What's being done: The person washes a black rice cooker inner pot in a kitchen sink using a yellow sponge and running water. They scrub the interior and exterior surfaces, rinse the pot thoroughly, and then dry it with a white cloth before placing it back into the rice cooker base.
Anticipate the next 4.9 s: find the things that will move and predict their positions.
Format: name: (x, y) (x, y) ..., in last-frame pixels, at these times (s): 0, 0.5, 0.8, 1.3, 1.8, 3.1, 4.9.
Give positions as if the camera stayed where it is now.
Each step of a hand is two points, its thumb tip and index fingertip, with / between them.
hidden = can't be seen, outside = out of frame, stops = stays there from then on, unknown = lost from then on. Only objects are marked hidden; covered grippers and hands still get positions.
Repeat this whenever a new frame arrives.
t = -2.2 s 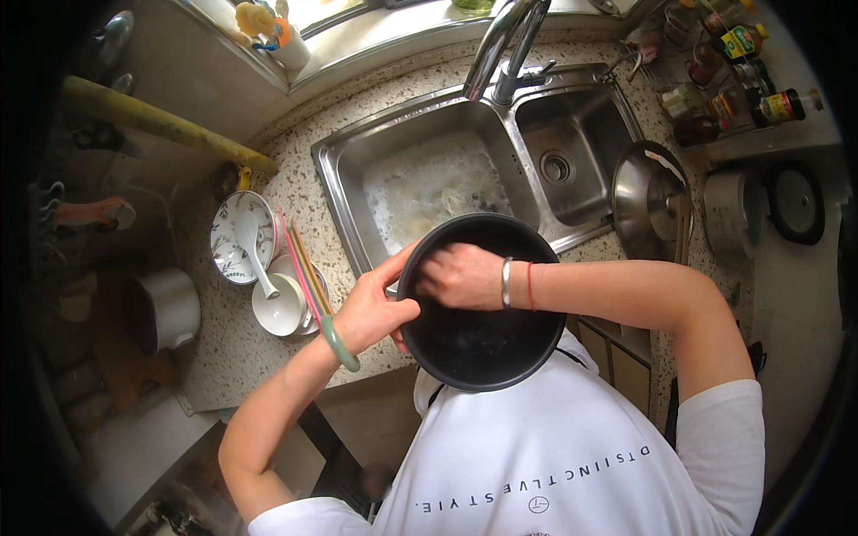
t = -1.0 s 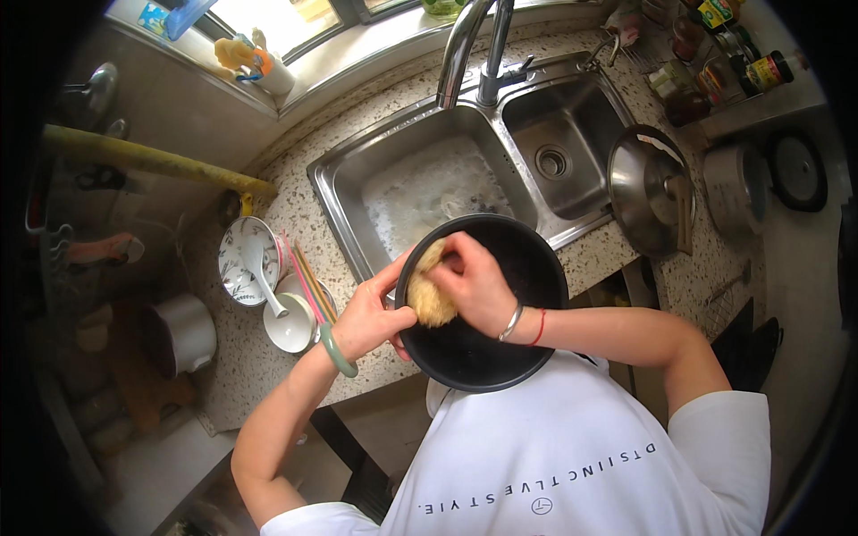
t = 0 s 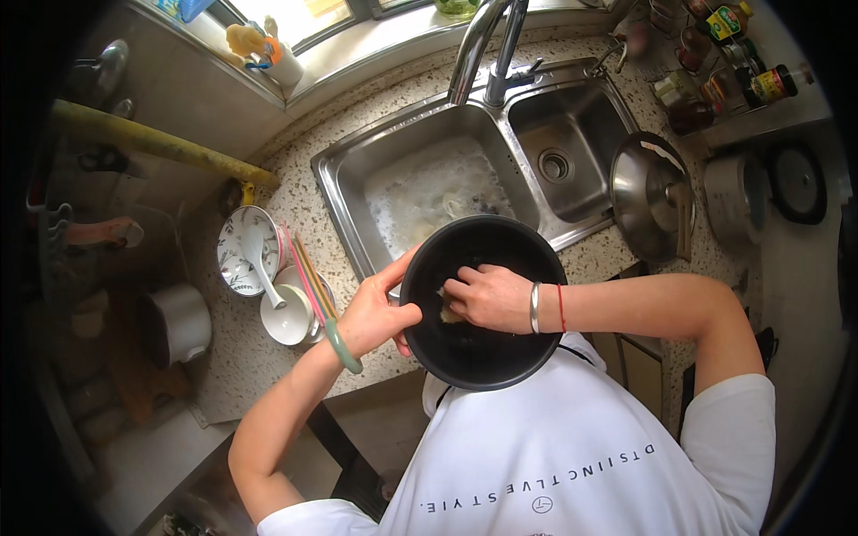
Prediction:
yellow sponge: (449, 307) (468, 227) hidden hidden hidden hidden (439, 299)
right hand: (471, 314)/(460, 304) (489, 268)/(485, 262) (526, 317)/(529, 309) (437, 323)/(431, 317) (516, 307)/(520, 302) (511, 271)/(512, 264) (447, 302)/(438, 283)

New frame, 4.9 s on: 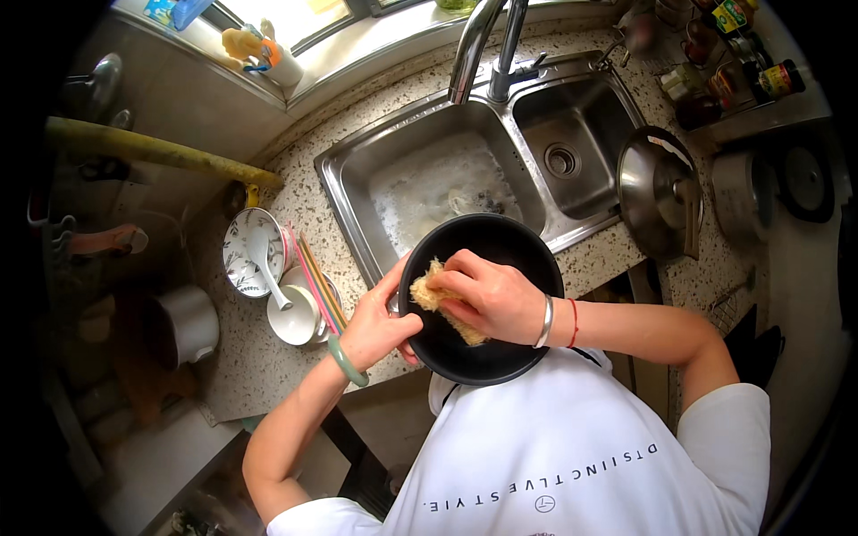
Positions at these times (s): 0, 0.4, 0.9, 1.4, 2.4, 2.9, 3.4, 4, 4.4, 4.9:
black rice cooker inner pot: (481, 299) (483, 298) (468, 300) (474, 288) (451, 233) (425, 222) (433, 212) (427, 213) (406, 204) (406, 200)
yellow sponge: (442, 301) (420, 289) (514, 269) (432, 246) hidden hidden (391, 210) (397, 177) (427, 190) (451, 213)
left hand: (415, 320)/(415, 252) (415, 322)/(413, 251) (407, 334)/(396, 262) (416, 329)/(402, 256) (395, 262)/(386, 200) (377, 251)/(364, 196) (381, 244)/(368, 195) (381, 244)/(367, 197) (395, 244)/(404, 191) (400, 249)/(435, 208)
right hand: (451, 304)/(441, 285) (429, 296)/(412, 271) (518, 253)/(532, 248) (445, 239)/(438, 216) (439, 220)/(435, 211) (443, 253)/(443, 248) (387, 201)/(392, 186) (402, 155)/(403, 163) (433, 144)/(418, 160) (462, 160)/(424, 167)

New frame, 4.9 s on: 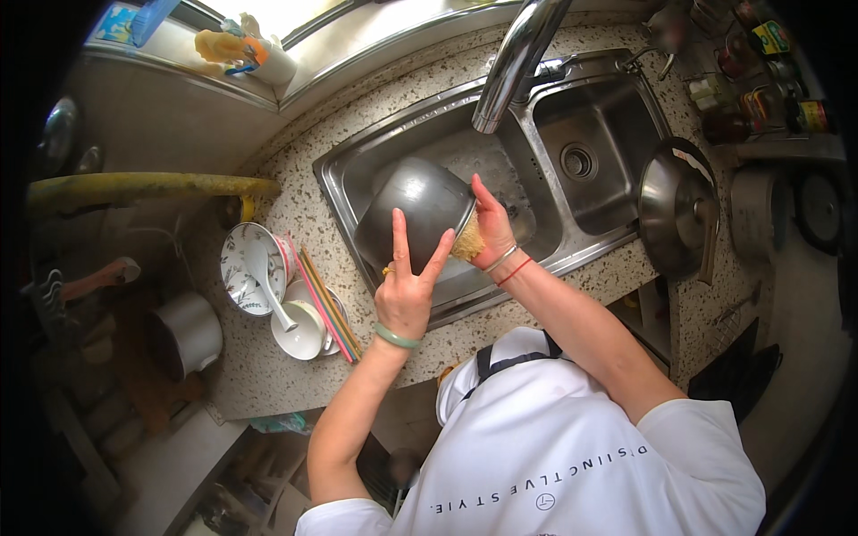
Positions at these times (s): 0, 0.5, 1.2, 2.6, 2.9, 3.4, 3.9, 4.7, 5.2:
black rice cooker inner pot: (416, 218) (410, 212) (446, 227) (429, 218) (425, 212) (447, 201) (473, 193) (486, 179) (471, 188)
yellow sponge: (466, 239) (459, 231) (428, 283) (507, 232) (509, 229) (523, 228) hidden hidden hidden
left hand: (409, 270)/(448, 231) (401, 264)/(435, 222) (393, 256)/(381, 196) (380, 249)/(359, 199) (377, 246)/(354, 197) (396, 234)/(375, 185) (418, 224)/(399, 169) (435, 206)/(418, 155) (421, 210)/(404, 159)
right hand: (478, 173)/(435, 179) (472, 161)/(427, 170) (400, 280)/(394, 271) (514, 236)/(509, 224) (515, 235)/(513, 225) (504, 174)/(511, 164) (561, 54)/(562, 79) (441, 149)/(414, 168) (458, 202)/(458, 178)

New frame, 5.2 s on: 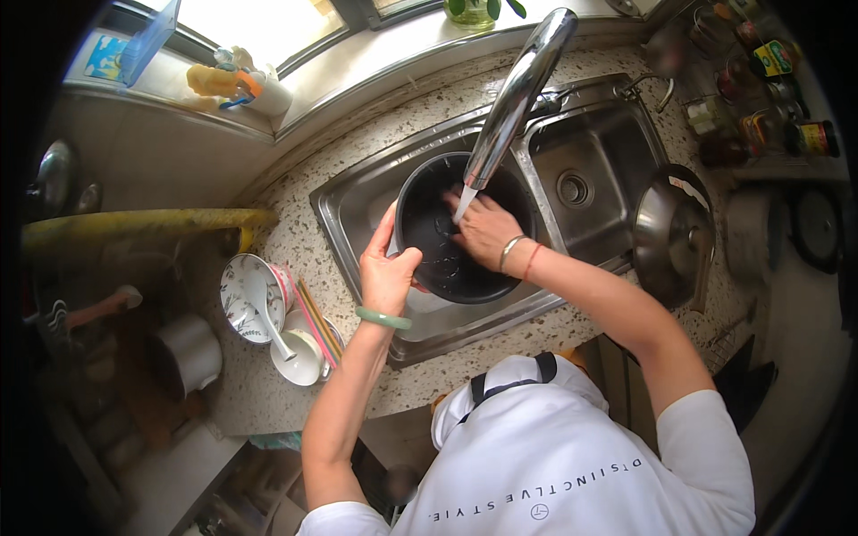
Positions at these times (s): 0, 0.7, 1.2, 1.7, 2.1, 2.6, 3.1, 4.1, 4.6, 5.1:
black rice cooker inner pot: (465, 228) (460, 233) (463, 228) (474, 231) (479, 231) (464, 239) (475, 266) (424, 272) (418, 280) (434, 291)
left hand: (415, 250)/(399, 198) (411, 256)/(395, 206) (409, 257)/(395, 206) (420, 255)/(405, 206) (422, 254)/(408, 204) (413, 269)/(398, 222) (436, 279)/(419, 250) (391, 232)/(387, 220) (405, 216)/(389, 228) (440, 217)/(411, 241)
right hand: (453, 236)/(454, 211) (473, 225)/(459, 206) (505, 160)/(494, 154) (536, 161)/(528, 149) (572, 90)/(576, 78) (517, 197)/(528, 195) (524, 249)/(529, 230) (469, 267)/(462, 263) (465, 287)/(464, 293) (466, 308)/(485, 310)

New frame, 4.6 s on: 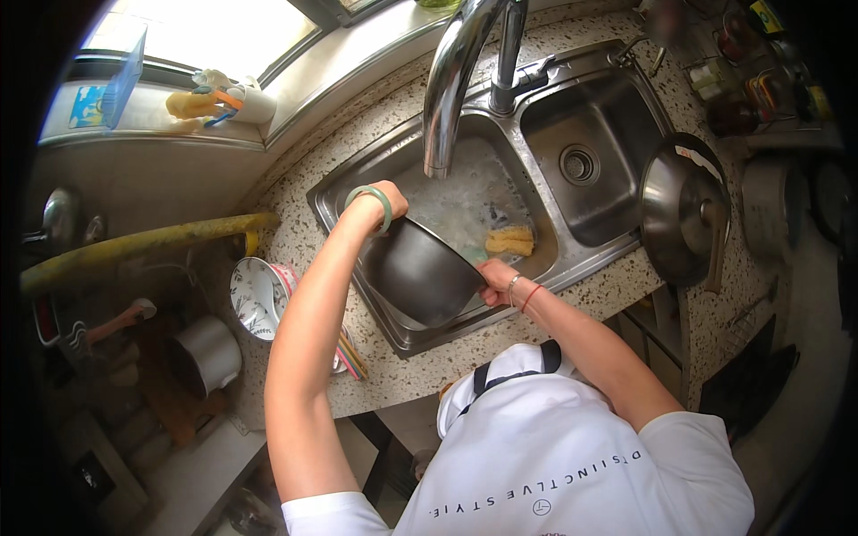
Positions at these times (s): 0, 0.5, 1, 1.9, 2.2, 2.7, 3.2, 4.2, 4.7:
black rice cooker inner pot: (420, 269) (432, 280) (446, 287) (494, 336) (499, 359) (429, 306) (399, 312) (215, 467) (189, 462)
left hand: (400, 207)/(386, 221) (430, 207)/(403, 232) (437, 233)/(415, 250) (471, 299)/(457, 289) (466, 326)/(466, 325) (337, 309)/(371, 285) (320, 315)/(343, 287) (192, 480)/(186, 461) (175, 471)/(169, 454)
right hand: (470, 273)/(467, 279) (469, 295)/(488, 296) (489, 274)/(495, 282) (501, 309)/(501, 296) (485, 327)/(490, 308) (406, 223)/(388, 208) (515, 211)/(479, 177) (150, 384)/(148, 381) (123, 367)/(123, 352)

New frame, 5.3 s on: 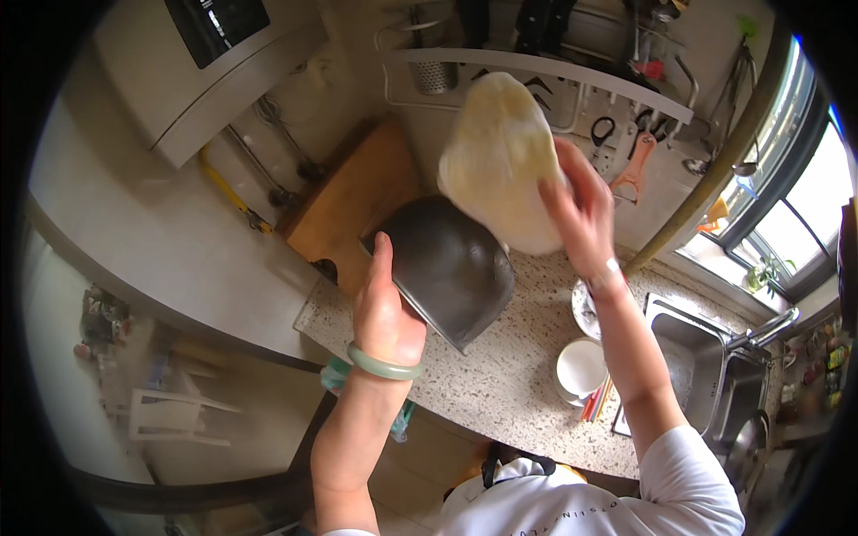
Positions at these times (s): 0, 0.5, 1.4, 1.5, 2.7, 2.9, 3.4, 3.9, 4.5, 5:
black rice cooker inner pot: (442, 271) (652, 319) (743, 427) (745, 426) (716, 398) (722, 402) (715, 385) (711, 422) (722, 401) (721, 436)
white cloth: (500, 163) (670, 341) (754, 367) (756, 364) (747, 411) (748, 422) (730, 412) (741, 379) (721, 435) (724, 401)
left hand: (380, 233)/(415, 225) (621, 318)/(636, 317) (741, 423)/(718, 436) (741, 423)/(719, 438) (689, 373)/(700, 367) (695, 372)/(712, 368) (697, 373)/(707, 364) (714, 401)/(709, 391) (711, 384)/(714, 382) (718, 441)/(706, 427)
right hand: (543, 185)/(539, 167) (631, 389)/(646, 348) (755, 364)/(745, 355) (757, 359)/(744, 354) (745, 419)/(743, 396) (742, 431)/(746, 409) (712, 439)/(720, 427) (746, 381)/(735, 375) (710, 461)/(723, 439) (737, 379)/(729, 373)

